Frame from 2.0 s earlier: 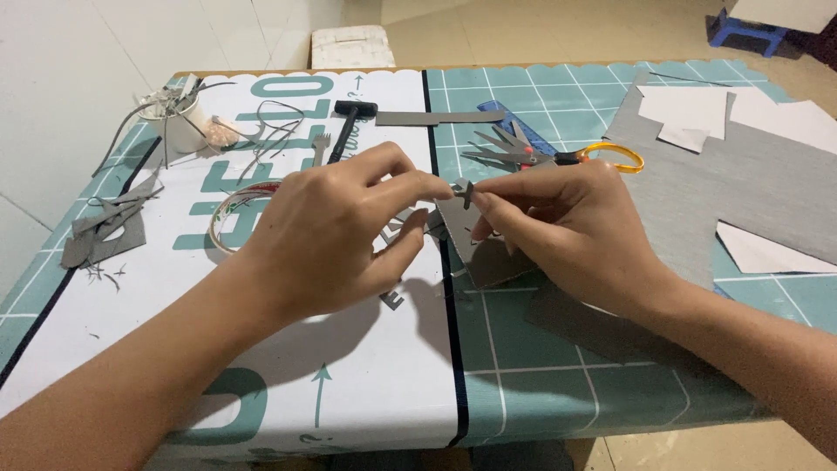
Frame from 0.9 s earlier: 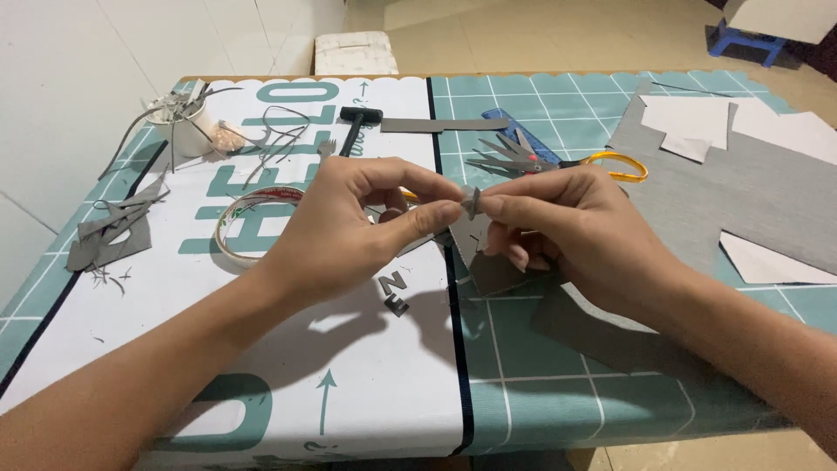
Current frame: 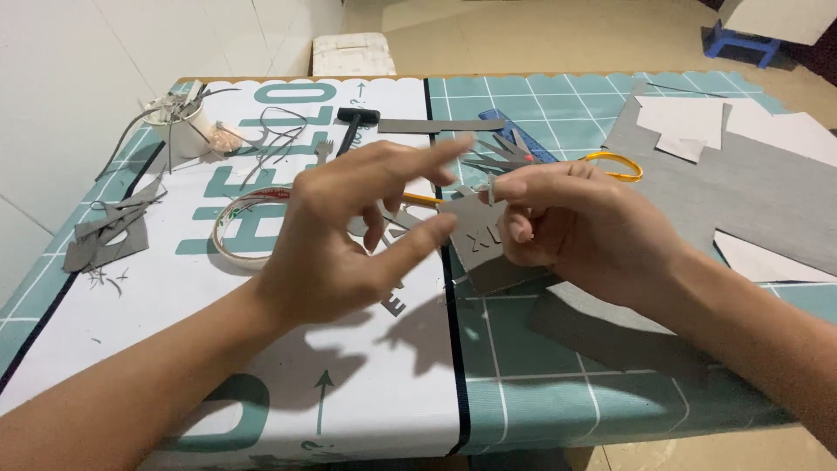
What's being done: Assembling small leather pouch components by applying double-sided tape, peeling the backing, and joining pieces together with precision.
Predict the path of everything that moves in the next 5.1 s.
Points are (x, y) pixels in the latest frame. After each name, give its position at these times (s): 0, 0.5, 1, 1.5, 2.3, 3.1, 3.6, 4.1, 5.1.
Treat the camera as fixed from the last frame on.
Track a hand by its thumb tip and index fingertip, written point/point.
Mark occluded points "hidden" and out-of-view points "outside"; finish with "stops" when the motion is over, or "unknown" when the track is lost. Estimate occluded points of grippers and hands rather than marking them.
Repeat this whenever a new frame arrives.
small gray leather letter Y: (492, 191) (462, 206) (451, 211) (457, 218) (498, 163) (521, 170) (510, 208) (510, 263) (510, 291)
gray leather pouch with letters: (500, 245) (500, 245) (500, 245) (500, 245) (500, 245) (500, 245) (503, 269) (512, 282) (511, 307)
left hand: (448, 223)/(460, 141) (448, 205)/(438, 238) (449, 223)/(449, 225) (442, 227)/(457, 234) (411, 192)/(429, 178) (427, 213)/(434, 187) (448, 238)/(444, 193) (464, 265)/(459, 198) (471, 277)/(476, 263)
right hand: (505, 186)/(495, 205) (483, 217)/(469, 216) (471, 233)/(463, 223) (467, 219)/(452, 218) (508, 167)/(504, 170) (531, 175)/(516, 174) (523, 207)/(506, 223) (516, 269)/(518, 280) (516, 286)/(520, 299)

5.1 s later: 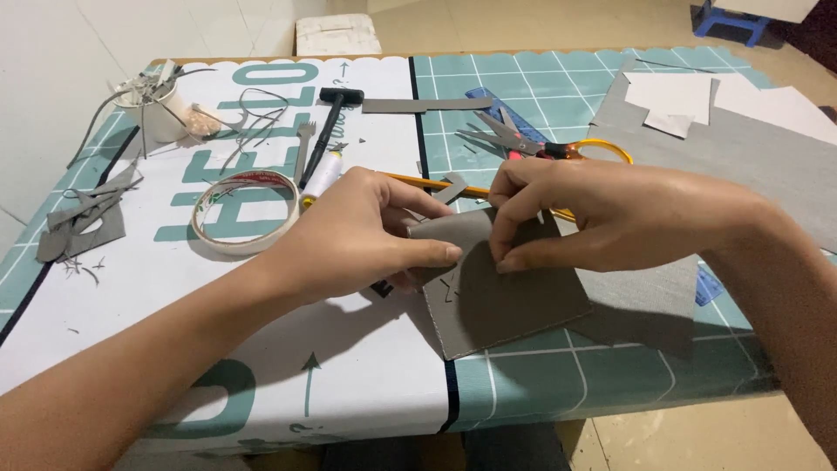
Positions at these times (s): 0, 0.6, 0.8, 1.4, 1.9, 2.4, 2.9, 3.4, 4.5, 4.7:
right hand: (504, 264)/(508, 278) (502, 265)/(502, 278) (500, 266)/(501, 279) (508, 272)/(503, 281) (506, 271)/(502, 282) (505, 273)/(502, 284) (500, 281)/(495, 270) (510, 276)/(501, 289) (502, 276)/(499, 286) (502, 276)/(503, 283)

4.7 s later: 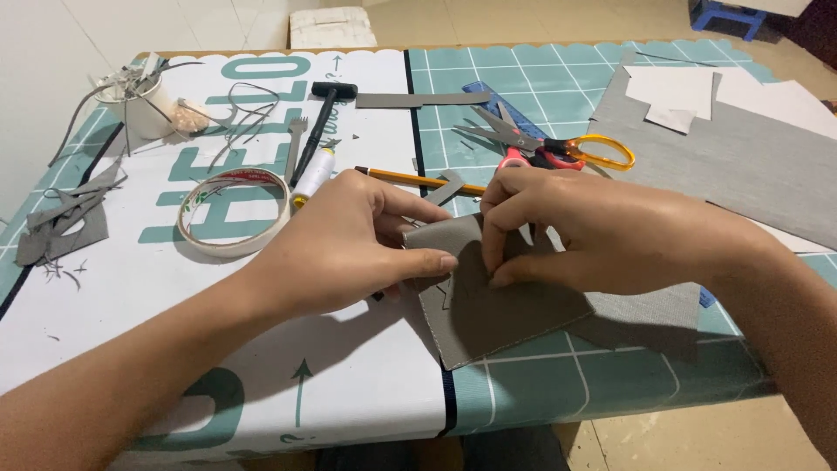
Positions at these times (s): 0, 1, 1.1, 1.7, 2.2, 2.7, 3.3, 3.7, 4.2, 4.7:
small gray leather letter Y: (490, 279) (489, 283) (490, 284) (490, 282) (490, 283) (477, 271) (477, 257) (472, 242) (464, 198) (489, 166)
gray leather pouch with letters: (496, 290) (496, 291) (497, 290) (496, 291) (496, 292) (494, 288) (490, 268) (475, 237) (473, 181) (501, 155)
left hand: (453, 262)/(465, 247) (449, 267)/(466, 244) (450, 267)/(464, 244) (447, 269)/(465, 256) (446, 268)/(463, 246) (449, 267)/(459, 231) (446, 253)/(457, 219) (434, 208)/(445, 190) (418, 166)/(423, 148) (332, 102)/(372, 106)
right hand: (500, 277)/(501, 284) (505, 275)/(507, 289) (504, 273)/(508, 290) (499, 276)/(500, 292) (494, 284)/(519, 270) (480, 272)/(488, 241) (474, 251)/(454, 176) (474, 240)/(468, 135) (469, 191)/(465, 156) (489, 156)/(509, 130)

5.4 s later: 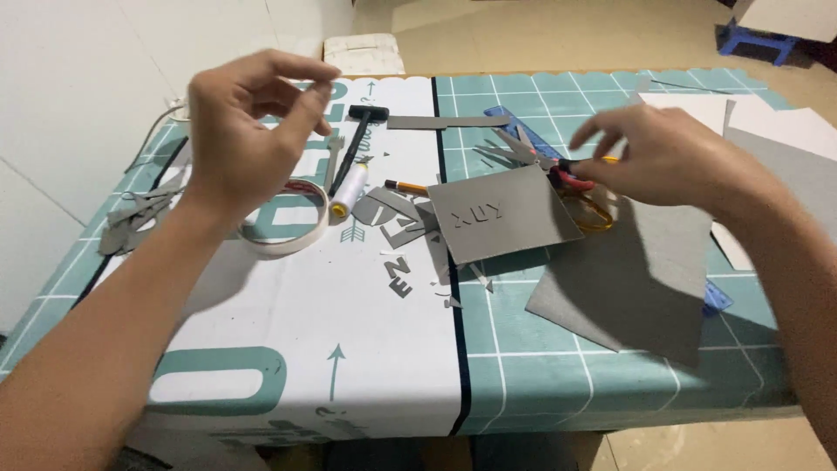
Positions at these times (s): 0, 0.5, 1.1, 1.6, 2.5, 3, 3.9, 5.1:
orange-handled scissors: (560, 165) (572, 171) (588, 135) (569, 118) (549, 86) (535, 129) (564, 122) (553, 148)
roll of double-sided tape: (282, 216) (282, 216) (282, 216) (281, 214) (442, 132) (447, 153) (476, 152) (434, 164)
left hand: (327, 85)/(336, 79) (348, 143)/(344, 154) (329, 140)/(335, 144) (313, 263)/(271, 241) (404, 166)/(449, 138) (420, 194)/(456, 158) (412, 196)/(445, 158) (411, 182)/(423, 178)
right hand: (574, 172)/(571, 151) (595, 198)/(577, 143) (595, 161)/(601, 113) (572, 138)/(575, 95) (476, 130)/(493, 108) (469, 148)/(490, 76) (500, 134)/(519, 119) (479, 159)/(506, 128)

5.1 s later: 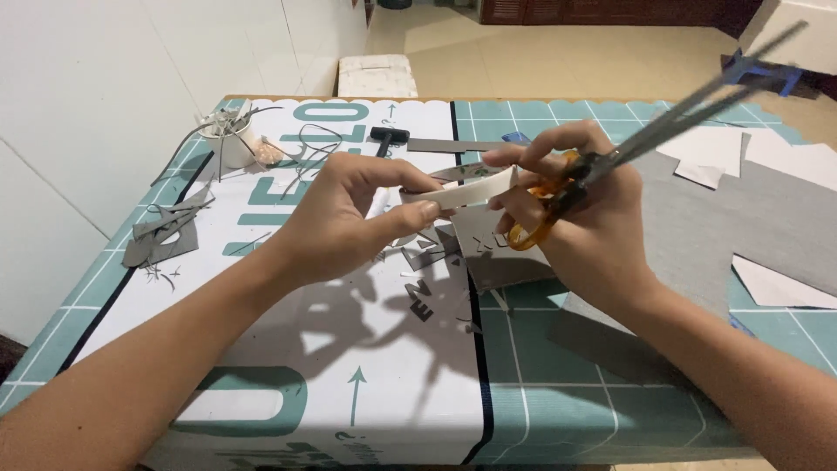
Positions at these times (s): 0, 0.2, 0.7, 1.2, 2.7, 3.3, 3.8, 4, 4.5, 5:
orange-handled scissors: (581, 179) (579, 200) (551, 214) (552, 215) (544, 204) (550, 187) (564, 162) (542, 172) (541, 176) (543, 181)
roll of double-sided tape: (460, 191) (457, 183) (466, 191) (467, 194) (467, 208) (469, 216) (433, 209) (414, 170) (399, 190) (391, 196)
left hand: (438, 208)/(448, 204) (400, 189)/(436, 168) (464, 218)/(486, 198) (462, 228)/(472, 204) (433, 224)/(470, 216) (461, 245)/(483, 167) (446, 226)/(456, 173) (434, 199)/(404, 78) (421, 188)/(416, 138) (414, 182)/(407, 128)
right hand: (505, 187)/(534, 159) (503, 189)/(536, 171) (488, 199)/(518, 182) (495, 201)/(519, 189) (481, 214)/(509, 191) (486, 206)/(512, 188) (492, 187)/(545, 132) (493, 212)/(515, 181) (515, 223)/(524, 168) (524, 224)/(530, 163)

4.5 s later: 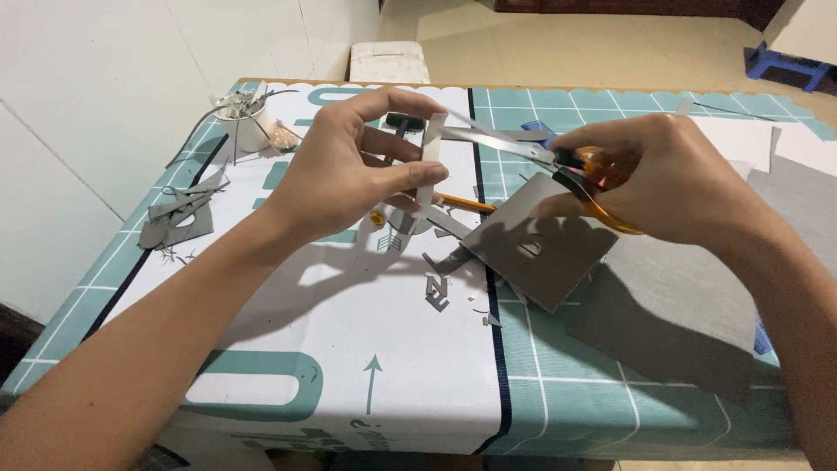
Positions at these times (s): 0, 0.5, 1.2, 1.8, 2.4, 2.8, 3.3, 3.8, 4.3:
orange-handled scissors: (569, 166) (570, 171) (562, 180) (563, 184) (572, 159) (573, 161) (578, 153) (562, 169) (533, 184)
roll of double-sided tape: (425, 177) (415, 183) (427, 212) (429, 211) (426, 211) (391, 225) (352, 241) (365, 238) (365, 238)
small cut piece of white tape: hidden hidden hidden (446, 146) (424, 97) (358, 104) (395, 167) (416, 124) (402, 84)
left hand: (448, 175)/(443, 123) (442, 168)/(435, 111) (457, 193)/(455, 137) (456, 193)/(454, 141) (438, 166)/(429, 99) (350, 172)/(355, 125) (432, 212)/(396, 180) (413, 127)/(418, 120) (402, 89)/(401, 72)
right hand: (540, 214)/(550, 157) (549, 215)/(557, 153) (549, 224)/(552, 168) (544, 226)/(543, 184) (545, 195)/(561, 147) (550, 191)/(564, 144) (539, 185)/(554, 155) (523, 198)/(527, 175) (489, 216)/(496, 181)

